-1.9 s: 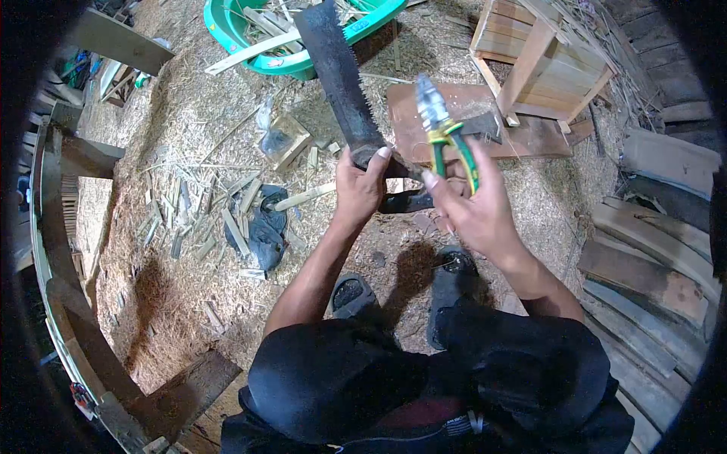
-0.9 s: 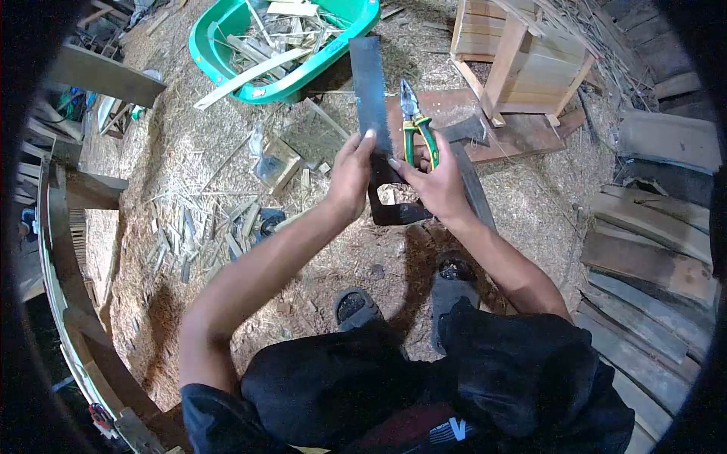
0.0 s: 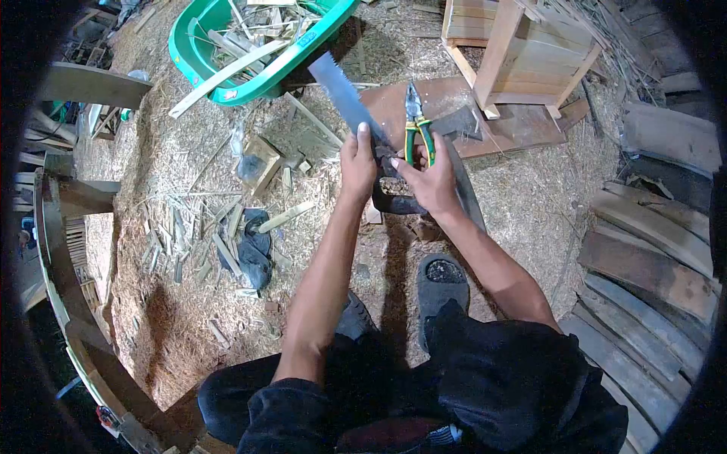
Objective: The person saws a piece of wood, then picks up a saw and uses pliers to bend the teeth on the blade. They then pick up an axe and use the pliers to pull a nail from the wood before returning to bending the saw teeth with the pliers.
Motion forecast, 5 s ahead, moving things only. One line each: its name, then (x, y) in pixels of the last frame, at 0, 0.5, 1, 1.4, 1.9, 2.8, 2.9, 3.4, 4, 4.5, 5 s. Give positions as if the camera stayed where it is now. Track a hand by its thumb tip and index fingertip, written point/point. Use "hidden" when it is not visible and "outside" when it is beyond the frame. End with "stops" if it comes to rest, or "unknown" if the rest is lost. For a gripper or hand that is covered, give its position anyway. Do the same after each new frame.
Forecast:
hand saw with dark handle: (361, 120) (346, 126) (337, 131) (337, 126) (347, 125) (346, 116) (347, 117) (347, 118) (349, 107) (351, 105) (351, 113)
green and yellow pliers: (417, 124) (422, 127) (410, 130) (409, 124) (412, 125) (425, 127) (425, 128) (434, 125) (439, 121) (420, 126) (432, 126)
left hand: (363, 123)/(377, 134) (352, 129)/(364, 138) (345, 128)/(351, 129) (345, 124)/(352, 124) (355, 126)/(357, 122) (330, 111)/(364, 105) (333, 111)/(365, 109) (330, 111)/(361, 110) (324, 95)/(356, 86) (333, 90)/(344, 98) (339, 106)/(352, 113)
right hand: (393, 161)/(416, 137) (397, 164)/(418, 141) (402, 163)/(427, 132) (399, 159)/(425, 128) (400, 160)/(425, 128) (402, 163)/(430, 133) (403, 162)/(431, 135) (408, 160)/(434, 136) (418, 157)/(440, 125) (395, 166)/(413, 139) (406, 163)/(424, 143)

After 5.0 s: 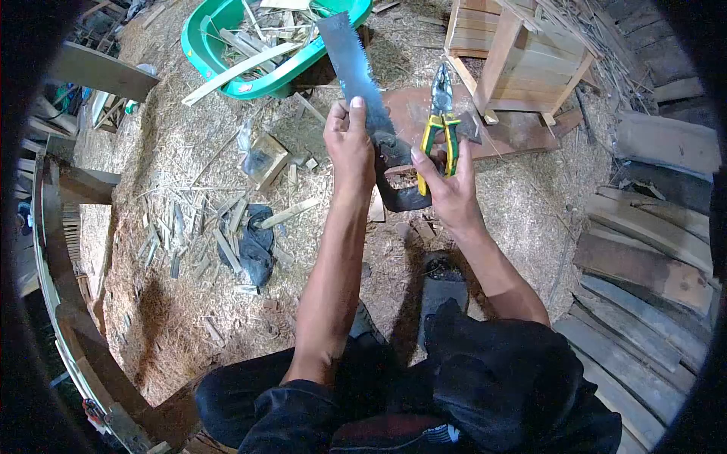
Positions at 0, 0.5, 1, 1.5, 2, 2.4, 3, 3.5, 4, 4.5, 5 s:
hand saw with dark handle: (368, 106) (374, 100) (373, 90) (346, 89) (351, 87) (355, 85) (351, 86) (351, 87) (355, 86) (357, 86) (368, 87)
green and yellow pliers: (441, 121) (437, 126) (418, 125) (412, 133) (416, 130) (412, 131) (417, 132) (445, 121) (454, 118) (463, 121) (460, 121)
left hand: (357, 99)/(368, 106) (359, 89)/(373, 96) (362, 96)/(379, 107) (342, 103)/(351, 112) (346, 105)/(353, 112) (350, 104)/(357, 115) (345, 104)/(354, 114) (347, 103)/(351, 116) (349, 103)/(355, 113) (352, 101)/(357, 114) (355, 101)/(370, 108)
right hand: (417, 154)/(432, 137) (412, 162)/(427, 146) (404, 164)/(420, 149) (415, 155)/(427, 146) (414, 159)/(422, 142) (411, 161)/(423, 141) (419, 154)/(425, 141) (421, 157)/(424, 138) (436, 145)/(441, 130) (443, 148)/(450, 131) (443, 149)/(446, 141)

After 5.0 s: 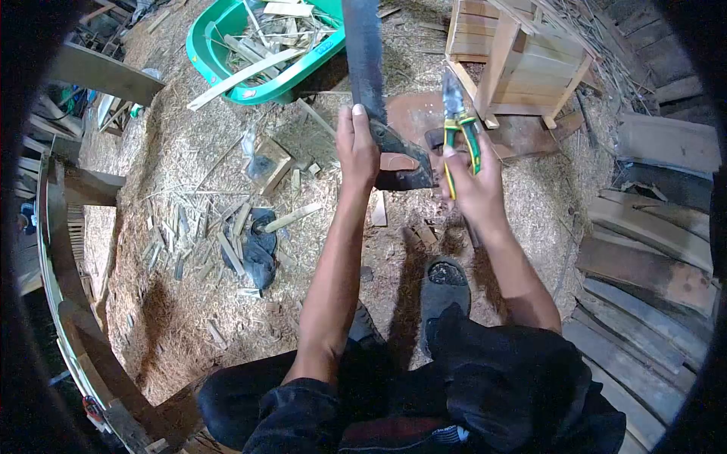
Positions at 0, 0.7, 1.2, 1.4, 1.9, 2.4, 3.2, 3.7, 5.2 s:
hand saw with dark handle: (368, 93) (405, 105) (409, 111) (408, 113) (402, 107) (378, 101) (370, 109) (365, 105) (364, 109)
green and yellow pliers: (458, 125) (433, 162) stops
left hand: (355, 106)/(370, 113) (369, 109)/(406, 131) (385, 109)/(403, 142) (386, 111)/(402, 139) (389, 113)/(408, 118) (363, 101)/(386, 129) (361, 115)/(378, 137) (358, 115)/(378, 137) (353, 111)/(384, 141)
right hand: (441, 153)/(445, 145) (415, 99)/(415, 105) (422, 102)/(424, 118) (419, 107)/(422, 121) (412, 103)/(412, 109) (403, 137)/(400, 134) (400, 140)/(400, 145) (398, 138)/(394, 140) (403, 145)/(397, 154)

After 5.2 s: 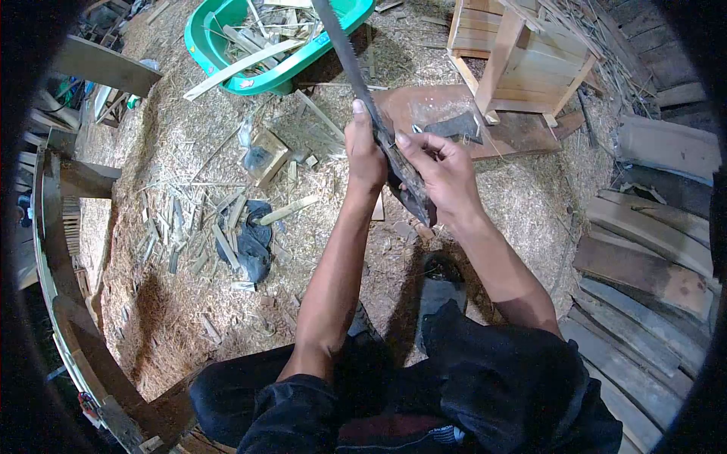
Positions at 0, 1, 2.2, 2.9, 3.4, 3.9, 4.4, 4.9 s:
hand saw with dark handle: (365, 100) (338, 113) (337, 110) (345, 109) (343, 112) (355, 114) (366, 113) (412, 110)
green and yellow pliers: (417, 132) (426, 146) (416, 158) (404, 174) (411, 175) (412, 176) (426, 146) (434, 150)
left hand: (353, 101)/(384, 133) (333, 117)/(354, 133) (306, 109)/(346, 104) (306, 103)/(353, 98) (308, 102)/(356, 103) (317, 105)/(364, 104) (330, 109)/(359, 112) (374, 107)/(384, 127)
right hand: (404, 137)/(397, 147) (426, 157)/(434, 151) (422, 179)/(422, 165) (411, 195)/(416, 178) (419, 197)/(426, 183) (413, 196)/(420, 187) (426, 162)/(431, 152) (419, 94)/(412, 101)

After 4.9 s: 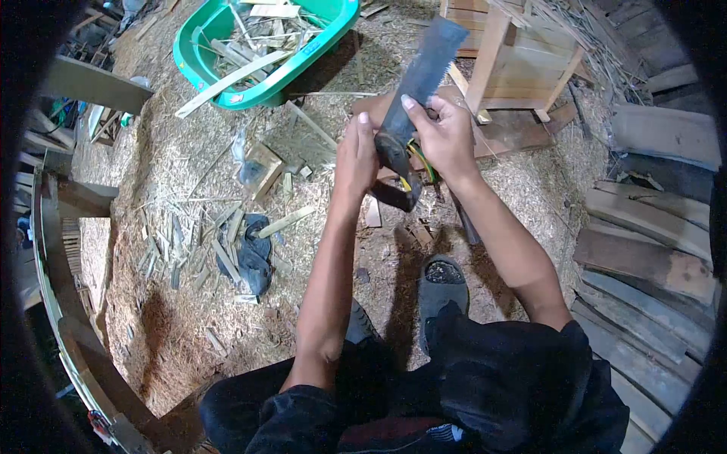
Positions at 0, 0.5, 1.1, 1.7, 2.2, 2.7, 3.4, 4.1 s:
hand saw with dark handle: (401, 117) (417, 123) (404, 118) (408, 118) (402, 114) (360, 115) (341, 116) (335, 117)
axe with wooden handle: (457, 200) (457, 200) (457, 200) (457, 200) (457, 200) (449, 167) (409, 167) (418, 156)
left hand: (363, 116)/(375, 135) (383, 121)/(387, 153) (374, 121)/(394, 144) (377, 117)/(390, 147) (377, 118)/(396, 143) (349, 117)/(372, 153) (329, 120)/(351, 145) (323, 120)/(352, 143)
right hand: (407, 101)/(400, 107) (429, 99)/(424, 109) (410, 119)/(409, 127) (416, 95)/(417, 106) (407, 103)/(407, 115) (441, 187)/(458, 179) (419, 194)/(432, 172) (424, 185)/(437, 171)

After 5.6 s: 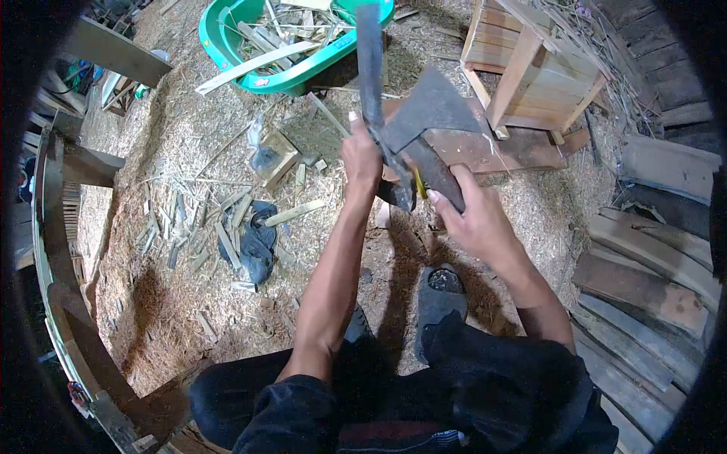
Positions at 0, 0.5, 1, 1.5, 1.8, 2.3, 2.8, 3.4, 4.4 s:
hand saw with dark handle: (373, 111) (373, 110) (394, 112) (439, 123) (443, 126) (440, 127) (442, 133) (405, 121) (373, 147)
green and yellow pliers: (418, 177) (418, 177) (418, 177) (418, 177) (418, 177) (418, 177) (418, 177) (418, 177) (424, 150)
axe with wooden handle: (433, 167) (457, 163) (469, 170) (479, 196) stops
left hand: (351, 113)/(380, 142) (354, 110)/(373, 144) (367, 108)/(396, 142) (406, 119)/(416, 155) (416, 119)/(416, 160) (414, 121)/(417, 158) (419, 126)/(413, 161) (392, 117)/(421, 147) (355, 140)/(389, 155)
right hand: (440, 195)/(449, 176) (454, 178)/(466, 166) (464, 171)/(480, 156) (446, 106)/(450, 123) (451, 107)/(452, 124) (448, 109)/(450, 130) (450, 115)/(451, 135) (452, 109)/(433, 122) (417, 185)/(440, 152)

